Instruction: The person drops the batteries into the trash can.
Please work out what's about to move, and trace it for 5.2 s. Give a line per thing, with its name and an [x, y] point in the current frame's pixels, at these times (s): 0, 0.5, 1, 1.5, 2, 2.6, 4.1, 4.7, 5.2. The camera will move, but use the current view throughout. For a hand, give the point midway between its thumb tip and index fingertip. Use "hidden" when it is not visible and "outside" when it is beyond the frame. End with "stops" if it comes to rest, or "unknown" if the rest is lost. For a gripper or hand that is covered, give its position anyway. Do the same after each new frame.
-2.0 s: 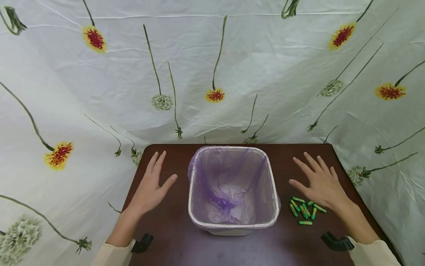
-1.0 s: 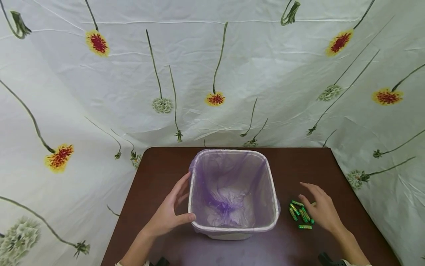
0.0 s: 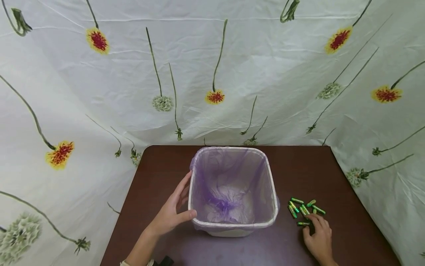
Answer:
green and gold battery: [303, 223] [302, 222] [304, 219] [307, 211] [305, 199] [300, 181] [239, 164] [229, 194] [229, 194]
right hand: [297, 221] [292, 223] [294, 219] [297, 211] [293, 198] [287, 182] [233, 154] [240, 156] [257, 159]

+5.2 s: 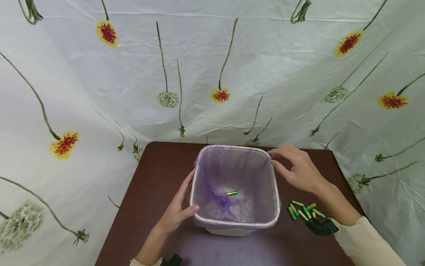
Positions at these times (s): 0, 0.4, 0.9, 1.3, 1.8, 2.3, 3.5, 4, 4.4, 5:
green and gold battery: [319, 214] [319, 214] [319, 214] [319, 214] [319, 214] hidden [319, 212] [320, 212] [322, 205] [316, 188]
right hand: [261, 159] [274, 162] [283, 168] [294, 177] [297, 187] [303, 199] [311, 212] [314, 213] [315, 205] [309, 188]

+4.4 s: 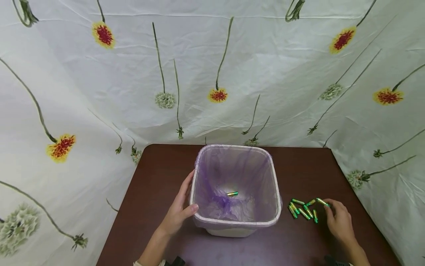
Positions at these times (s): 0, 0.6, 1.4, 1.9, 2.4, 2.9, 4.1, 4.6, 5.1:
green and gold battery: [323, 202] [316, 185] [294, 166] [280, 162] [258, 162] [244, 167] [242, 199] stops
right hand: [315, 203] [308, 186] [287, 168] [272, 165] [252, 165] [241, 159] [285, 175] [292, 188] [304, 199]

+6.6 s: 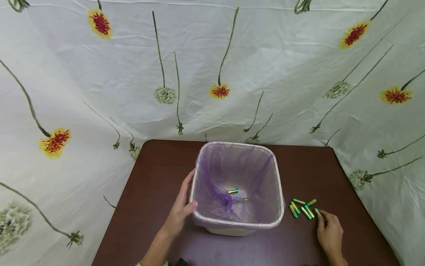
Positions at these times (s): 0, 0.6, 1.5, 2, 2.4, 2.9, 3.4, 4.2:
green and gold battery: [318, 214] [319, 205] [311, 179] [299, 162] [288, 157] [260, 155] [245, 154] [226, 198]
right hand: [310, 213] [310, 204] [301, 179] [288, 163] [275, 158] [250, 156] [233, 157] [238, 154]

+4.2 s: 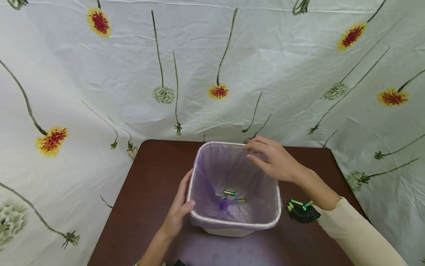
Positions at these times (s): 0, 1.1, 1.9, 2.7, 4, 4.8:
right hand: [236, 154] [263, 159] [285, 166] [295, 183] [300, 207] [305, 204]

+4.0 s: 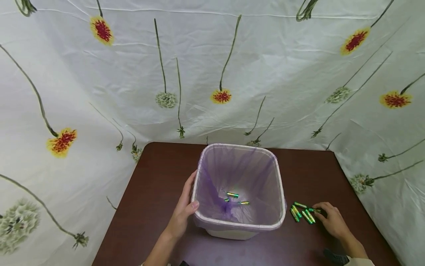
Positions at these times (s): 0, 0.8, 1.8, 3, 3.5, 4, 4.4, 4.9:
green and gold battery: [315, 210] [320, 208] [310, 181] [277, 158] [259, 157] [253, 158] [246, 172] [242, 219]
right hand: [304, 210] [308, 207] [299, 181] [266, 160] [249, 160] [241, 161] [242, 157] [254, 157]

